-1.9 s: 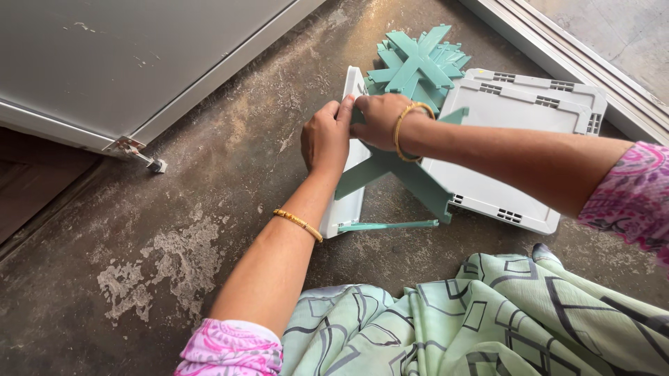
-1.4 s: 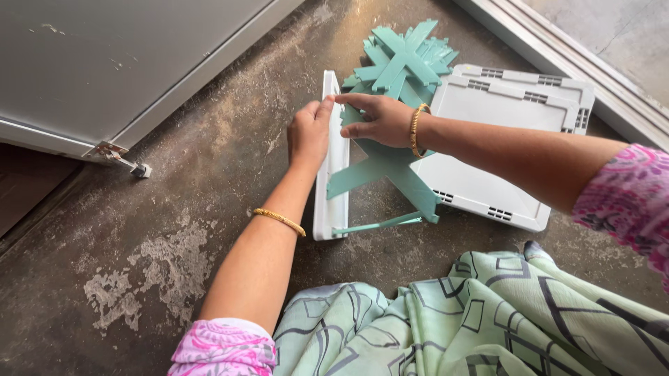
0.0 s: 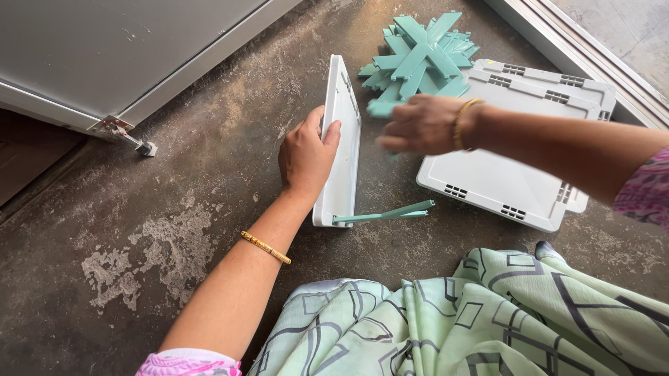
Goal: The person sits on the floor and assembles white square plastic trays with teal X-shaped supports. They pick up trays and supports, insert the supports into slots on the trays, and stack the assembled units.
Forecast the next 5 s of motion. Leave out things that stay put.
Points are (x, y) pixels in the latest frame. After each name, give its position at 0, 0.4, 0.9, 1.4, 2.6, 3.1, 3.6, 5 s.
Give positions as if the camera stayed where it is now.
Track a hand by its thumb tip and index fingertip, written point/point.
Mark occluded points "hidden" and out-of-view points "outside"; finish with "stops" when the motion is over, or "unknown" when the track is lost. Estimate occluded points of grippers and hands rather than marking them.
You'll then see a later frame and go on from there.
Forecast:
white square plastic tray: (342, 144) (343, 139) (347, 133) (340, 138) (329, 137) (306, 136) (310, 217) (259, 192)
teal X-shaped support: (418, 113) (467, 38) (434, 29) (418, 50) (471, 127) stops
teal X-shaped support: (385, 215) (390, 210) (393, 205) (389, 211) (405, 192) (414, 196) (405, 257) (277, 216)
left hand: (337, 123)/(323, 109) (344, 120)/(333, 110) (355, 118)/(344, 104) (348, 122)/(337, 114) (320, 153)/(300, 145) (283, 138)/(279, 142) (284, 193)/(280, 185) (255, 212)/(269, 206)
right hand: (402, 144)/(390, 142) (447, 57)/(428, 46) (429, 64)/(423, 34) (423, 91)/(405, 65) (361, 223)/(348, 208) (362, 217)/(356, 197) (308, 265)/(311, 232) (260, 261)/(271, 237)

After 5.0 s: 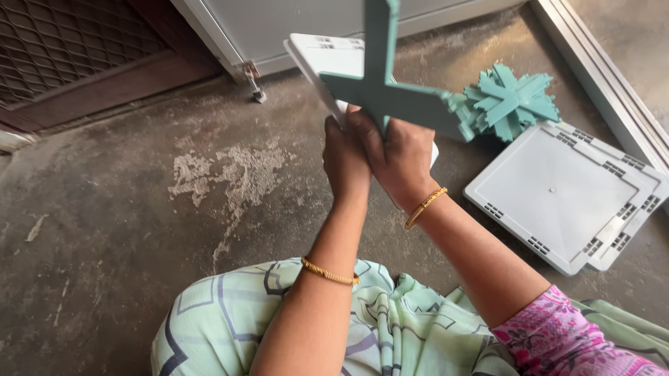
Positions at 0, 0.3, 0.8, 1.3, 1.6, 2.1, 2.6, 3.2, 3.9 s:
white square plastic tray: (358, 104) (350, 97) (372, 105) (376, 105) (358, 102) (367, 104) (354, 106) (370, 105) (386, 99)
teal X-shaped support: (378, 94) (403, 82) (396, 85) (394, 77) (374, 93) (397, 75) (354, 102) (406, 70) (413, 62)
left hand: (354, 110)/(355, 124) (357, 109)/(368, 118) (363, 108)/(374, 116) (356, 114)/(370, 124) (352, 118)/(366, 123) (356, 112)/(367, 113) (350, 118)/(359, 118) (359, 109)/(366, 105) (367, 112)/(371, 108)
right hand: (358, 116)/(366, 111) (375, 106)/(376, 115) (394, 81)/(381, 108) (371, 92)/(377, 117) (360, 114)/(379, 125) (387, 80)/(378, 111) (347, 122)/(362, 117) (389, 76)/(378, 109) (397, 72)/(392, 104)

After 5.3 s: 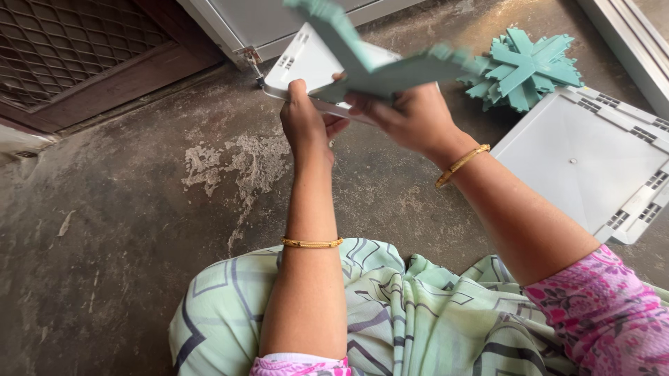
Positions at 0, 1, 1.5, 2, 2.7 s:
white square plastic tray: (340, 78) (380, 48) (376, 60) (379, 59) (400, 79)
teal X-shaped support: (368, 79) (359, 114) (449, 29) (529, 30) (541, 89)
left hand: (299, 83)/(319, 89) (304, 79)/(323, 84) (306, 77)/(329, 86) (320, 84)/(339, 91) (355, 95)/(370, 106)
right hand: (354, 101)/(345, 79) (357, 112)/(341, 88) (437, 19)/(418, 15) (525, 19)/(508, 21) (535, 107)/(534, 98)

